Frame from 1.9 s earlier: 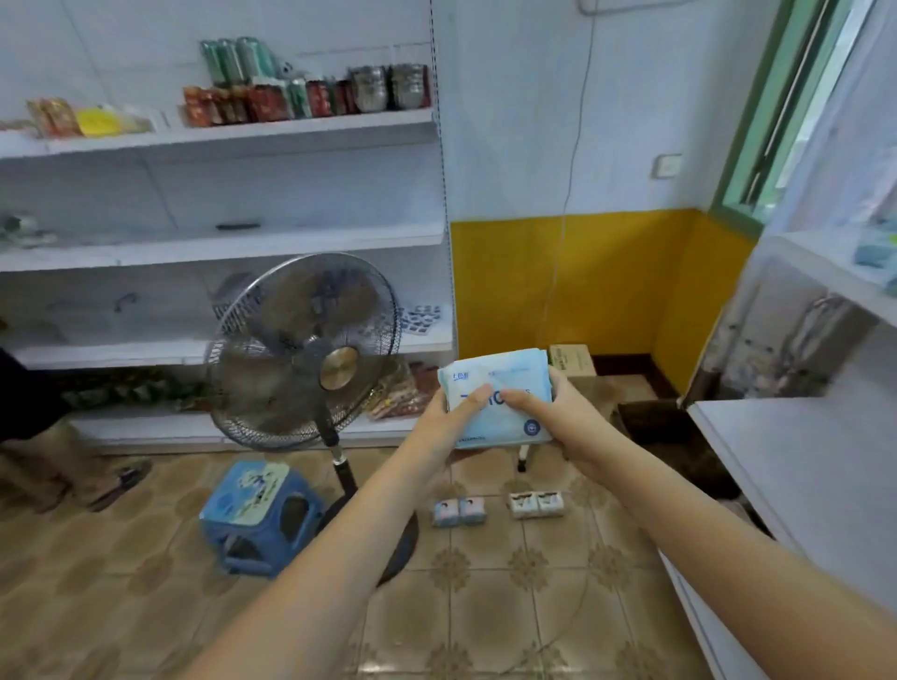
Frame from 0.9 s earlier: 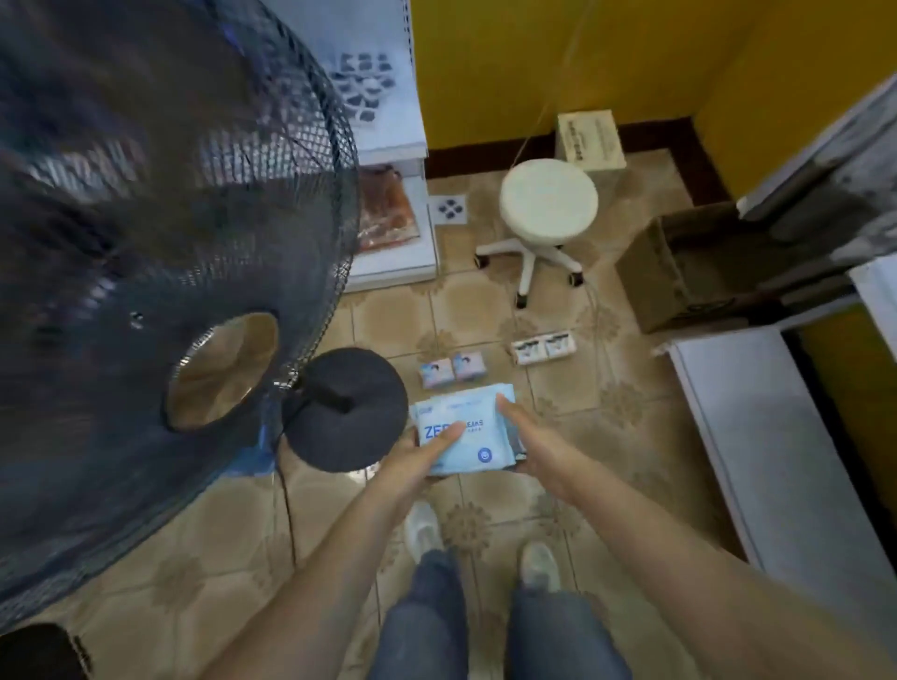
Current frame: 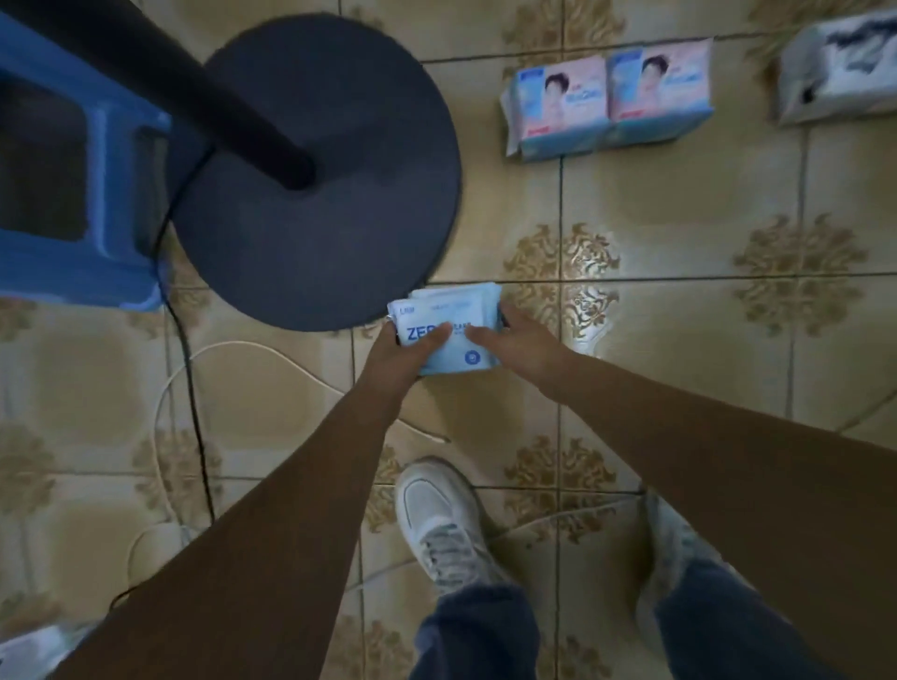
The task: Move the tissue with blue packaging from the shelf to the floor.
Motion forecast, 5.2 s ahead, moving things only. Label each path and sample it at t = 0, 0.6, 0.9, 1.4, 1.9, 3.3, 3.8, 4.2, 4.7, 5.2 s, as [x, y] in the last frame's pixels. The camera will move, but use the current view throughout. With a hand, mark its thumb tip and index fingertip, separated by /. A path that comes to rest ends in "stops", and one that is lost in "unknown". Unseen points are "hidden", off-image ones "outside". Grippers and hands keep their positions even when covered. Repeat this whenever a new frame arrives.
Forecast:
left hand: [449, 337]/[441, 327] [419, 311]/[381, 315] [586, 333]/[499, 281] unknown
right hand: [466, 330]/[476, 315] [526, 296]/[552, 279] [807, 193]/[841, 139] unknown

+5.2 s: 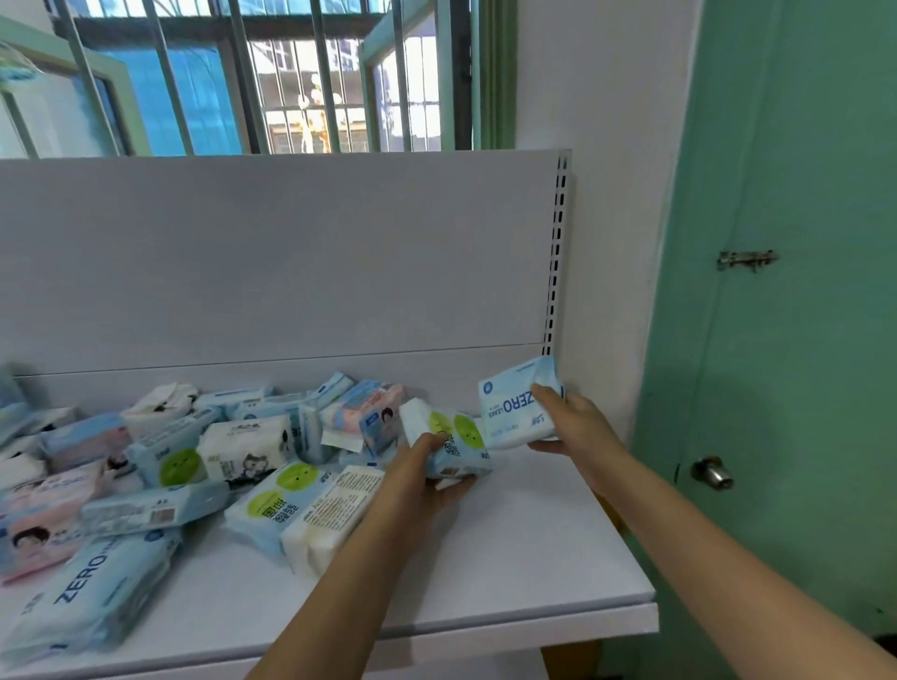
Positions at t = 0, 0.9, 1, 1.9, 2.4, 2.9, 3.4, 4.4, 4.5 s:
blue ZERO tissue pack: [447, 439] [492, 409] [493, 406] hidden hidden hidden hidden hidden hidden
blue ZERO tissue pack: [520, 402] [500, 365] [493, 362] hidden hidden hidden hidden hidden hidden
left hand: [450, 442]/[449, 434] [505, 404]/[474, 389] [482, 392]/[466, 386] unknown
right hand: [532, 388]/[525, 393] [504, 397]/[507, 373] [503, 394]/[502, 373] unknown

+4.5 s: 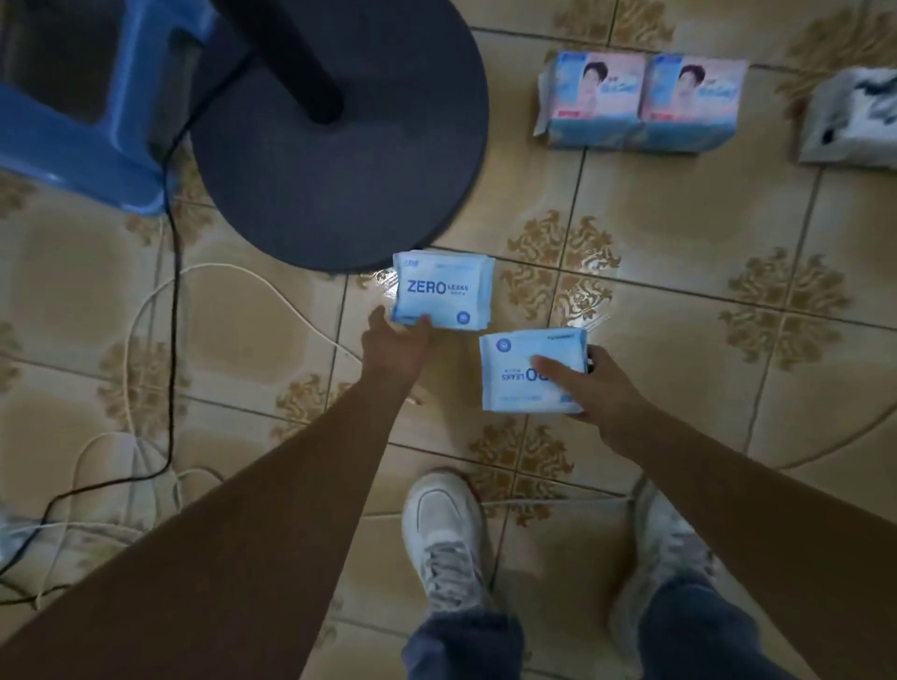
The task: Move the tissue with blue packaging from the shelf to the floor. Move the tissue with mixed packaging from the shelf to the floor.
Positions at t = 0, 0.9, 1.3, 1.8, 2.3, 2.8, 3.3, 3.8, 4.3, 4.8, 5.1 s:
blue ZERO tissue pack: [534, 370] [443, 365] [446, 363] [437, 363] stops
left hand: [425, 315]/[381, 308] [413, 301]/[410, 313] [407, 336]/[397, 345] [858, 310]/[671, 174] unknown
right hand: [531, 357]/[550, 351] [468, 334]/[493, 328] [493, 307]/[526, 300] unknown

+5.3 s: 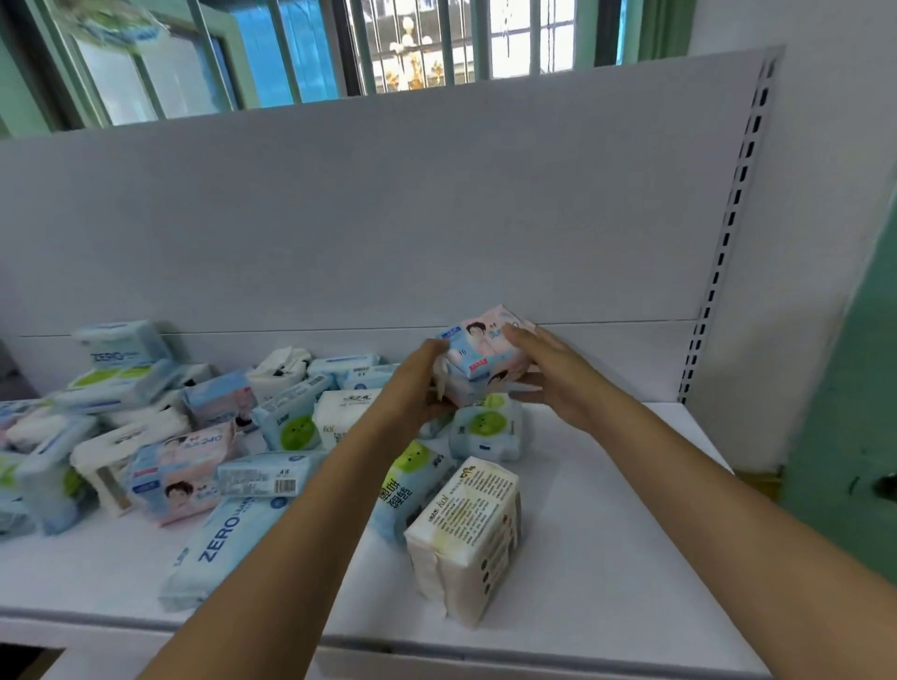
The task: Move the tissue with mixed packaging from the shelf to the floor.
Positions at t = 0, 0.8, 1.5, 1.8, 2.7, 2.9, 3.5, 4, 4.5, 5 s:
white tissue pack with cat print: [465, 538] [454, 423] outside outside hidden hidden outside outside outside outside
pink and blue tissue pack: [486, 351] [534, 362] [156, 506] outside outside outside outside outside outside outside
left hand: [449, 347]/[460, 362] [437, 392]/[434, 395] outside unknown
right hand: [503, 329]/[497, 339] [556, 333]/[537, 345] [136, 498]/[154, 477] outside outside outside outside outside outside outside

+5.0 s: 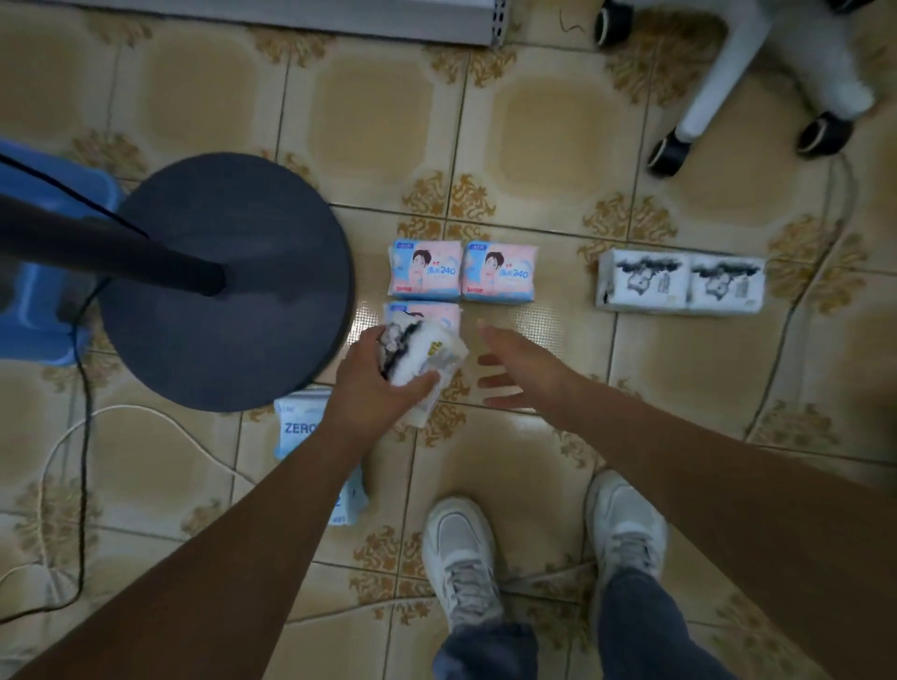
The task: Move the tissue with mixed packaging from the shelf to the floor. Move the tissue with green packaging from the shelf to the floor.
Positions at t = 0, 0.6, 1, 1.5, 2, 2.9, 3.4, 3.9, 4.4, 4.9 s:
white tissue pack with cat print: [421, 360] [661, 369] [638, 349] [645, 346] stops
left hand: [437, 372]/[400, 334] [645, 356]/[614, 375] [629, 343]/[609, 340] [638, 339]/[591, 317] outside unknown
right hand: [476, 324]/[473, 343] [704, 363]/[701, 361] [664, 357]/[656, 352] [683, 357]/[689, 359] unknown

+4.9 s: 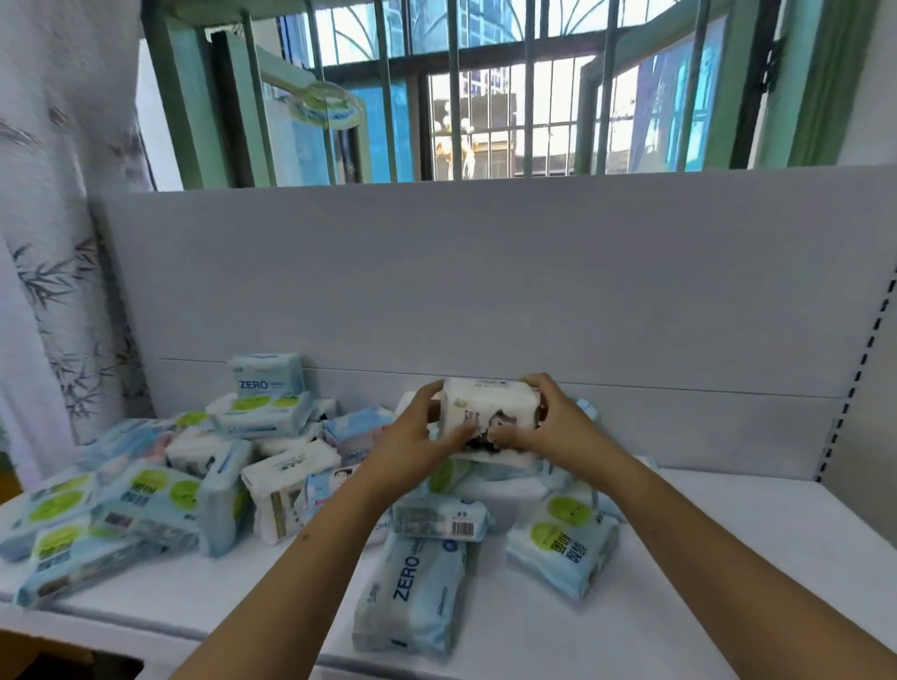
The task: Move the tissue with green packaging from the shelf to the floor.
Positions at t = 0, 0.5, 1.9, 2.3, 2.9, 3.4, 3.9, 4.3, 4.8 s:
white tissue pack with cat print: [489, 418] [429, 431] [266, 479] outside hidden hidden hidden outside outside
pink and blue tissue pack: [328, 489] [328, 489] [381, 446] [101, 614] outside outside outside outside outside
left hand: [487, 423]/[451, 381] [430, 415]/[401, 380] [264, 471]/[209, 430] outside unknown
right hand: [486, 432]/[511, 386] [444, 385]/[444, 385] [390, 447]/[394, 394] [109, 557]/[152, 528] outside outside outside outside outside

